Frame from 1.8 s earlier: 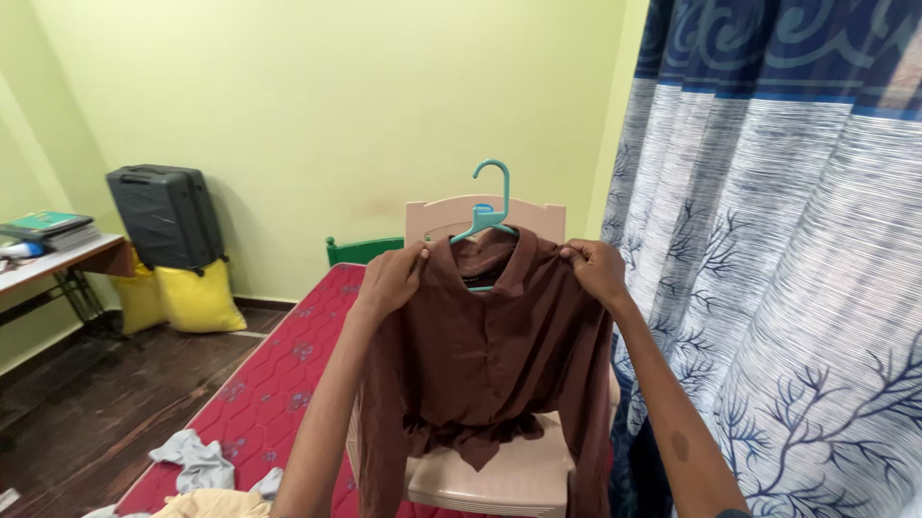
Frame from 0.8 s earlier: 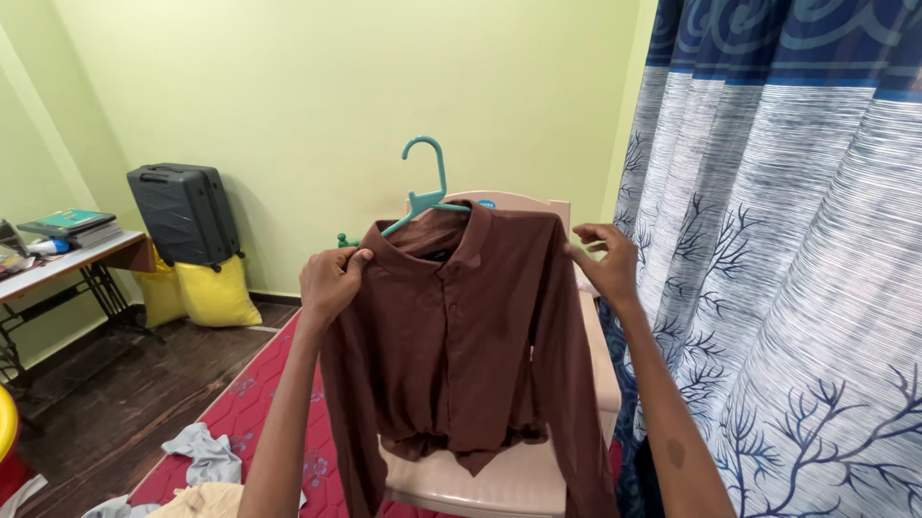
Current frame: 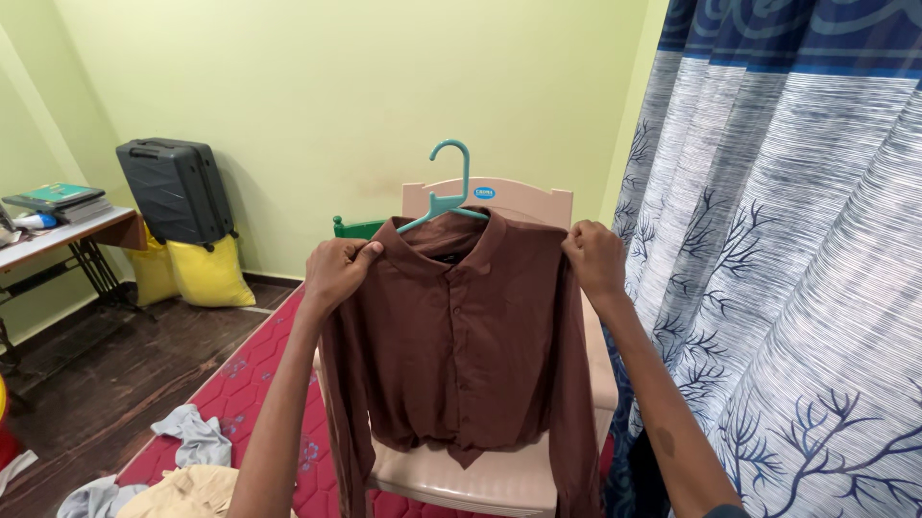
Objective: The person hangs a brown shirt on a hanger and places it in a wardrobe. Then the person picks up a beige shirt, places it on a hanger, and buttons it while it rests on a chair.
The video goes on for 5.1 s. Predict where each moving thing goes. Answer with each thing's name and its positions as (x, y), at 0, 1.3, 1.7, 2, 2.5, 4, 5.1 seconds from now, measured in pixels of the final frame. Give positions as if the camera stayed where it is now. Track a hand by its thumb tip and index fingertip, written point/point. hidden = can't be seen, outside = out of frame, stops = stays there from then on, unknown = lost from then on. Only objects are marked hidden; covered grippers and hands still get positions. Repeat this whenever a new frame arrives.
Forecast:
brown shirt: (458, 342) (453, 354) (464, 354) (468, 361) (472, 345) (446, 367) (412, 368)
teal plastic hanger: (447, 201) (444, 225) (480, 221) (475, 230) (497, 203) (448, 205) (400, 220)
left hand: (379, 242)/(372, 250) (378, 256)/(369, 264) (369, 247)/(377, 255) (376, 269)/(377, 274) (353, 275)/(351, 270) (374, 273)/(370, 264) (319, 292)/(314, 280)
right hand: (569, 232)/(575, 237) (541, 289)/(544, 263) (535, 251)/(531, 242) (535, 255)/(530, 248) (552, 241)/(547, 236) (515, 233)/(512, 229) (492, 239)/(494, 239)

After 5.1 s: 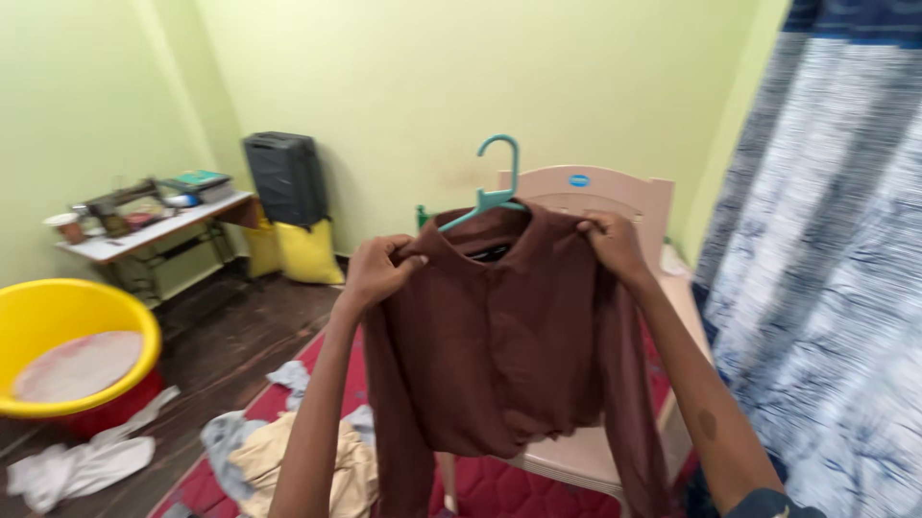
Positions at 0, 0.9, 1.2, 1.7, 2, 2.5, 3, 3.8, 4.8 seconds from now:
brown shirt: (497, 338) (282, 352) (87, 431) outside hidden hidden hidden hidden hidden
teal plastic hanger: (494, 199) (181, 139) outside hidden hidden hidden hidden hidden hidden
left hand: (420, 260)/(415, 250) (17, 277)/(23, 275) outside unknown
right hand: (581, 222)/(583, 222) (327, 162)/(332, 155) (137, 187)/(151, 175) outside unknown

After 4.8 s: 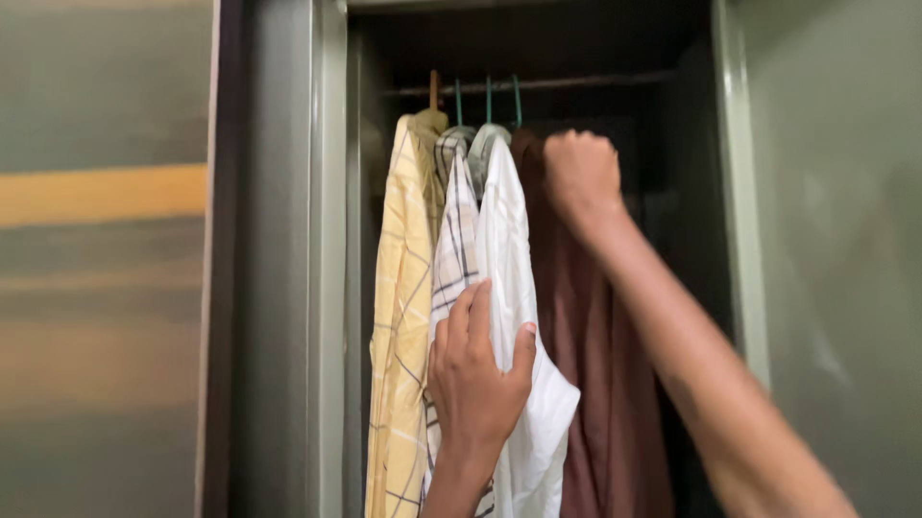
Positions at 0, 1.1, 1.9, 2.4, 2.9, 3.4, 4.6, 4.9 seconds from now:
brown shirt: (594, 353) (534, 402) (534, 402) hidden hidden hidden hidden hidden
teal plastic hanger: (517, 108) (470, 77) hidden hidden hidden hidden hidden hidden
left hand: (526, 330)/(481, 283) (617, 305)/(604, 222) outside unknown
right hand: (563, 164)/(563, 160) (793, 281)/(729, 208) unknown

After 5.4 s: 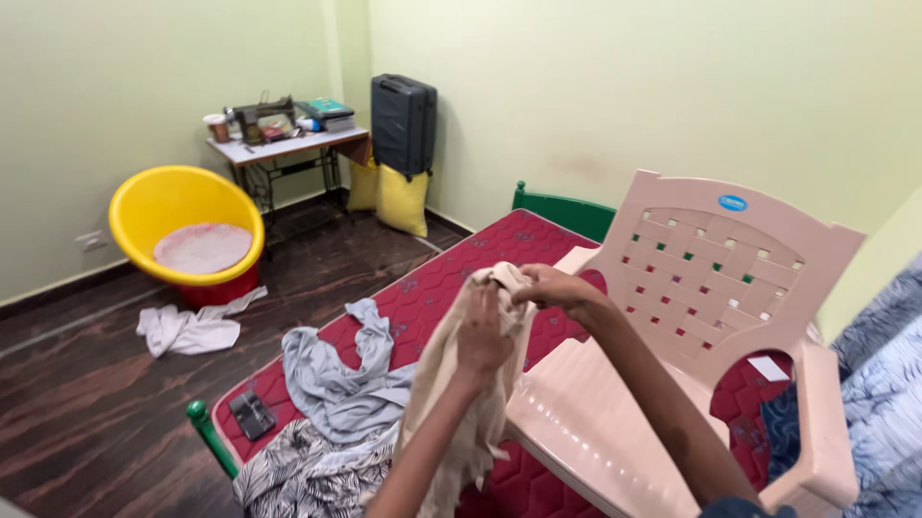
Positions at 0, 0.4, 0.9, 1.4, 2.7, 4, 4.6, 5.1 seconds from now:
beige shirt: (454, 396) (568, 407) (618, 444) (618, 457) (655, 463) (636, 450) (613, 450) (591, 440)
left hand: (516, 324)/(488, 280) (617, 335)/(603, 299) (689, 372)/(689, 340) (712, 351)/(723, 339) (627, 336)/(628, 322) (571, 303)/(573, 294) (569, 267)/(568, 266) (573, 255)/(581, 251)
right hand: (510, 296)/(505, 284) (653, 334)/(646, 306) (698, 383)/(715, 367) (671, 427)/(698, 413) (791, 446)/(803, 387) (834, 434)/(845, 443) (740, 430)/(760, 451) (700, 474)/(703, 488)

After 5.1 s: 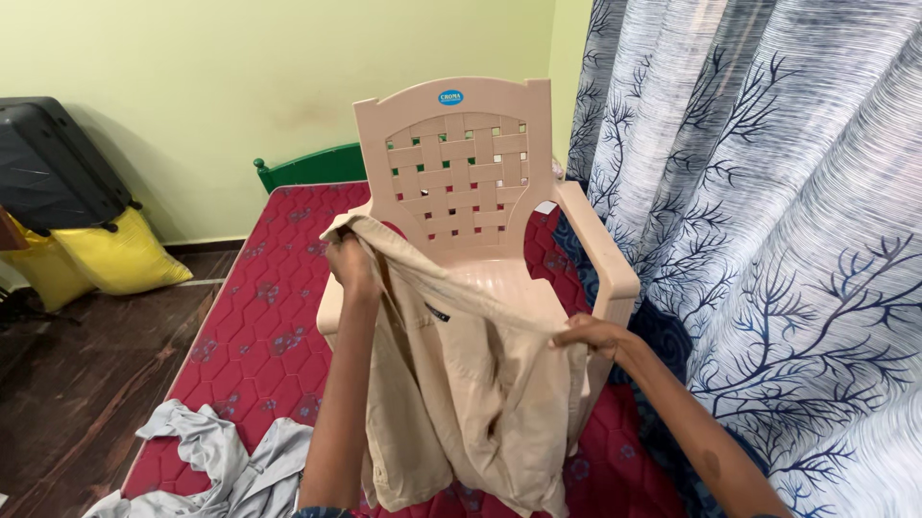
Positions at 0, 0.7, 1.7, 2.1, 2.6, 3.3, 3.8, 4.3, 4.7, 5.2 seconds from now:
beige shirt: (468, 381) (478, 365) (479, 324) (486, 344) (473, 352) (480, 353) (486, 359) (490, 360) (480, 361) (481, 361)
left hand: (348, 231)/(355, 222) (330, 273)/(330, 272) (453, 247)/(450, 248) (482, 299)/(471, 292) (527, 313)/(503, 317) (515, 293)/(506, 268) (493, 305)/(494, 301) (495, 330)/(493, 319) (480, 328)/(473, 314) (488, 354)/(477, 315)
right hand: (553, 339)/(561, 345) (598, 238)/(601, 221) (501, 257)/(504, 251) (525, 316)/(526, 301) (556, 325)/(564, 319) (547, 356)/(556, 353) (541, 389)/(549, 364) (585, 369)/(589, 351) (492, 427)/(500, 419) (568, 337)/(563, 318)

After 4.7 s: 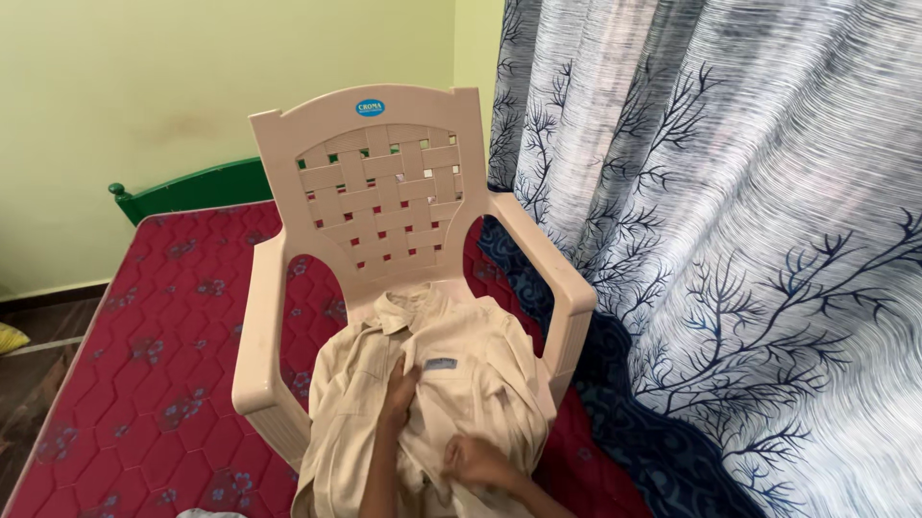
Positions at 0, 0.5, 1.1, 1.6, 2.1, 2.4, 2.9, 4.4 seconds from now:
beige shirt: (425, 403) (427, 402) (438, 375) (420, 336) (422, 371) (425, 390) (431, 408) (439, 404)
left hand: (420, 364)/(409, 347) (432, 390)/(414, 348) (404, 336)/(399, 333) (338, 285)/(335, 283) (368, 335)/(355, 315) (344, 368)/(342, 366) (376, 433)/(355, 424) (325, 449)/(329, 424)
right hand: (449, 476)/(456, 464) (515, 360)/(508, 340) (491, 310)/(489, 303) (473, 250)/(477, 251) (450, 318)/(448, 292) (404, 392)/(383, 384) (392, 409)/(387, 400) (404, 401)/(394, 368)

